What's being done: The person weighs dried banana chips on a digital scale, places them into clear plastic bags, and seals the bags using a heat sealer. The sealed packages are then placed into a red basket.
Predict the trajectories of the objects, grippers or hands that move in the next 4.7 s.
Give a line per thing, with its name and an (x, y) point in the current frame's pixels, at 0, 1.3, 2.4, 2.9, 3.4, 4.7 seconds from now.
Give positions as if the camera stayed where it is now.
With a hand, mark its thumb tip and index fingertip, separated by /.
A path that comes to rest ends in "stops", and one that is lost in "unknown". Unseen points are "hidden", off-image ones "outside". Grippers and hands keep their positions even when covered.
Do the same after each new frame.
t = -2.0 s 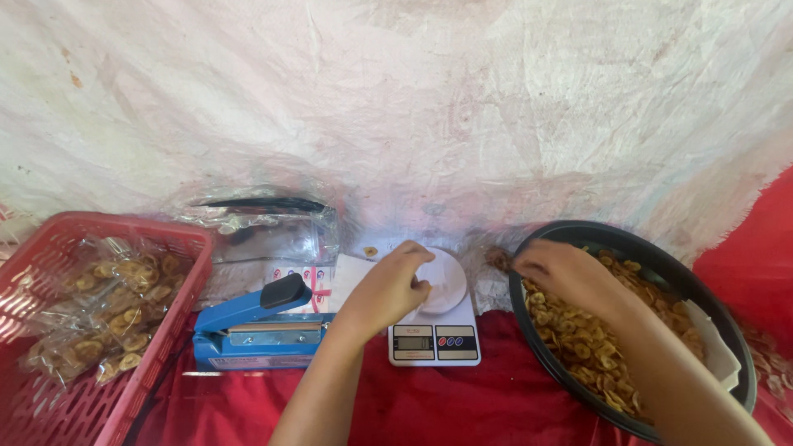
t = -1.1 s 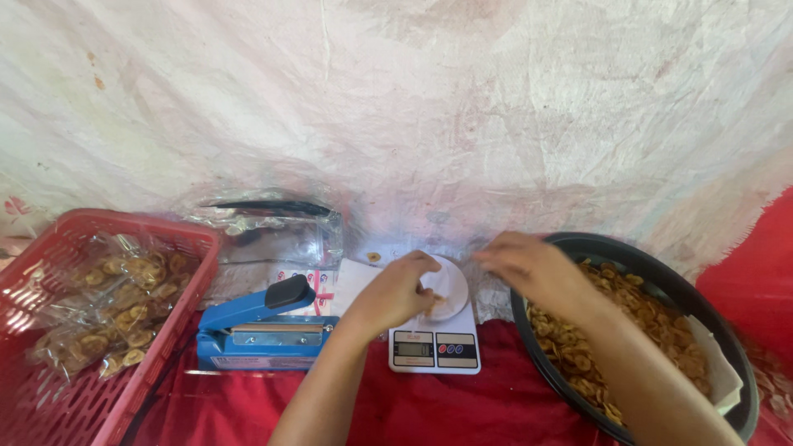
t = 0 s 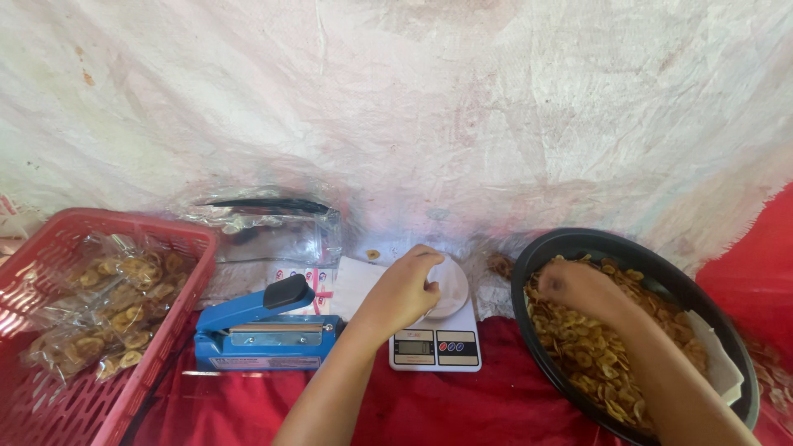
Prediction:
right hand: (539, 291)/(540, 290) (554, 288)/(542, 277) (569, 299)/(561, 293) (577, 324)/(587, 316) (535, 277)/(528, 270) (524, 287)/(525, 287)

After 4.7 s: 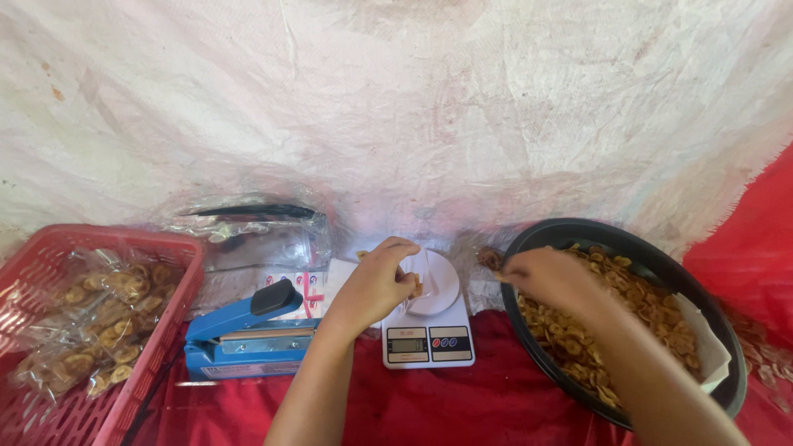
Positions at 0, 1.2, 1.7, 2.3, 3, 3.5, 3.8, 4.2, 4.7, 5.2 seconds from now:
small clear plastic bag: (418, 276) (431, 287) (422, 280) (443, 292) (415, 271) (415, 272) (416, 271) (414, 273) (419, 272) (424, 276)
dried banana chip: (503, 278) (434, 277) hidden hidden hidden hidden hidden hidden hidden hidden
left hand: (414, 278)/(419, 252) (427, 292)/(435, 264) (425, 279)/(426, 254) (436, 296)/(444, 270) (414, 276)/(417, 248) (412, 281)/(417, 249) (413, 278)/(418, 247) (410, 279)/(415, 249) (415, 281)/(420, 250) (422, 285)/(425, 250)
right hand: (507, 280)/(508, 279) (448, 271)/(440, 263) (564, 260)/(561, 255) (459, 278)/(446, 269) (561, 330)/(561, 287) (584, 267)/(567, 257) (572, 273)/(559, 265) (576, 291)/(570, 278) (575, 277)/(573, 266) (540, 242)/(527, 233)

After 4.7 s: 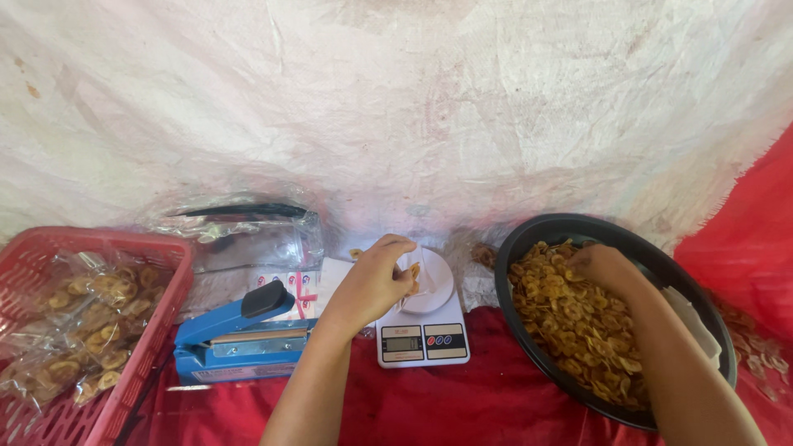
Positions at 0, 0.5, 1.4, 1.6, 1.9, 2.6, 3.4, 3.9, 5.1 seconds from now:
small clear plastic bag: (415, 270) (421, 274) (420, 275) (419, 275) (415, 273) (432, 283) (420, 275) stops
left hand: (411, 279)/(416, 247) (418, 283)/(422, 248) (420, 282)/(424, 248) (416, 286)/(422, 250) (414, 286)/(419, 249) (427, 292)/(432, 260) (414, 281)/(421, 248) (411, 278)/(417, 248) (416, 282)/(422, 251)
right hand: (572, 274)/(570, 263) (538, 239)/(524, 230) (561, 247)/(546, 241) (561, 250)/(554, 239) (593, 294)/(579, 280) (461, 277)/(441, 264) (575, 293)/(563, 279) (560, 294)/(544, 284) (560, 274)/(552, 264)

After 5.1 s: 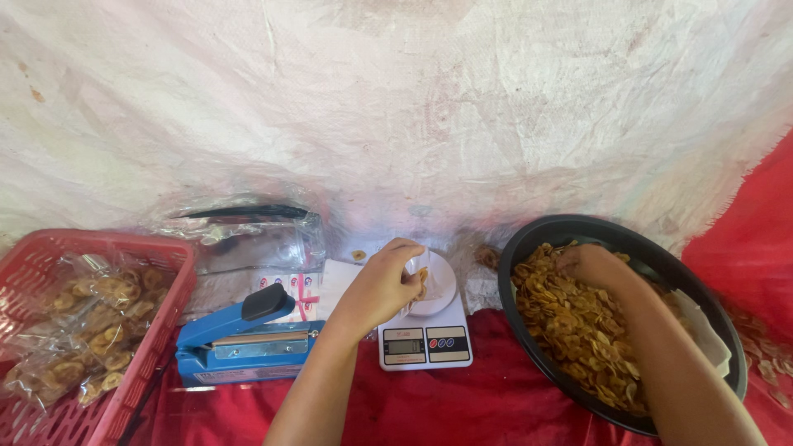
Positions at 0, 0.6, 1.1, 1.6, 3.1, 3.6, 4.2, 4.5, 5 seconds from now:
small clear plastic bag: (421, 273) (422, 272) (420, 273) (422, 274) (434, 283) (442, 292) (420, 270) stops
left hand: (417, 282)/(423, 251) (417, 284)/(424, 250) (415, 281)/(422, 250) (418, 287)/(424, 250) (437, 287)/(440, 259) (432, 295)/(442, 271) (417, 273)/(423, 244) (419, 276)/(424, 248) (423, 276)/(428, 245)
right hand: (563, 273)/(556, 264) (604, 296)/(590, 280) (588, 271)/(575, 260) (579, 278)/(571, 268) (561, 288)/(553, 285) (458, 281)/(440, 271) (567, 316)/(549, 293) (585, 284)/(573, 277) (579, 276)/(576, 268)

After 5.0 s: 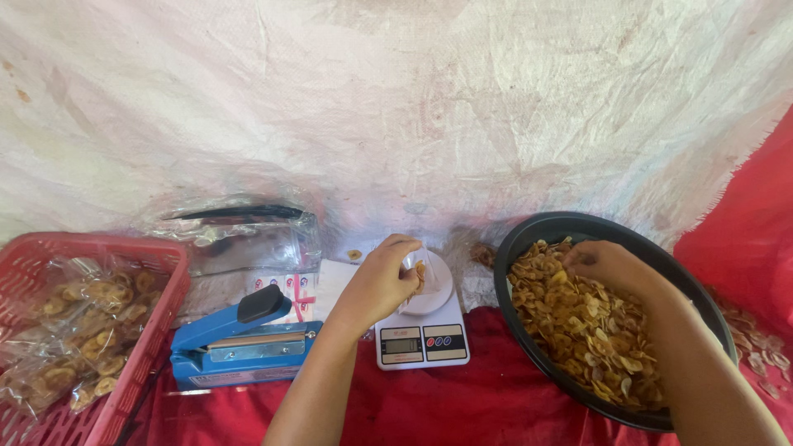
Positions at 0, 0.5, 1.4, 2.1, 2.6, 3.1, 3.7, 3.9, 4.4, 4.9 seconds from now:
small clear plastic bag: (419, 269) (425, 274) (421, 271) (425, 274) (426, 276) (447, 287) (425, 274) (432, 279) (436, 280) (448, 298)
dried banana chip: hidden hidden hidden hidden (567, 300) (463, 278) hidden hidden hidden hidden
left hand: (418, 276)/(422, 245) (426, 279)/(429, 252) (420, 279)/(427, 250) (427, 280)/(428, 253) (428, 280)/(431, 253) (442, 293)/(452, 268) (429, 279)/(432, 253) (428, 285)/(437, 252) (436, 284)/(443, 257) (437, 298)/(452, 271)
right hand: (572, 272)/(569, 265) (551, 275)/(554, 271) (557, 324)/(578, 287) (586, 266)/(575, 253) (572, 299)/(566, 289) (473, 279)/(466, 271) (579, 309)/(579, 302) (578, 299)/(575, 294) (580, 279)/(578, 272) (474, 286)/(454, 277)

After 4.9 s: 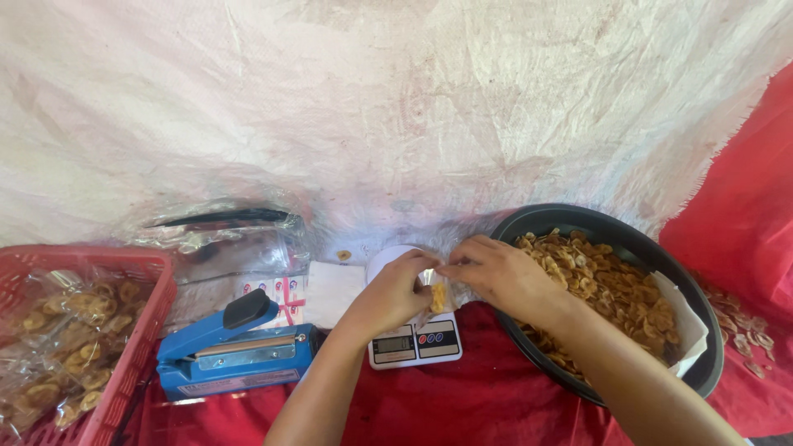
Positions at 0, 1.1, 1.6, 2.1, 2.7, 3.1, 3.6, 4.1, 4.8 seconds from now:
small clear plastic bag: (436, 291) (439, 291) (420, 273) (432, 282) (410, 268) (414, 271) (422, 276) (425, 274) (414, 248)
left hand: (426, 292)/(440, 264) (430, 297)/(440, 273) (417, 280)/(425, 250) (427, 295)/(440, 269) (401, 274)/(413, 247) (405, 275)/(419, 247) (415, 278)/(427, 249) (418, 277)/(427, 249) (395, 250)/(404, 228)
right hand: (461, 279)/(442, 271) (451, 283)/(435, 273) (536, 311)/(535, 301) (456, 276)/(446, 264) (523, 309)/(513, 291) (525, 285)/(521, 272) (509, 285)/(502, 272) (470, 265)/(466, 257) (434, 264)/(436, 261)

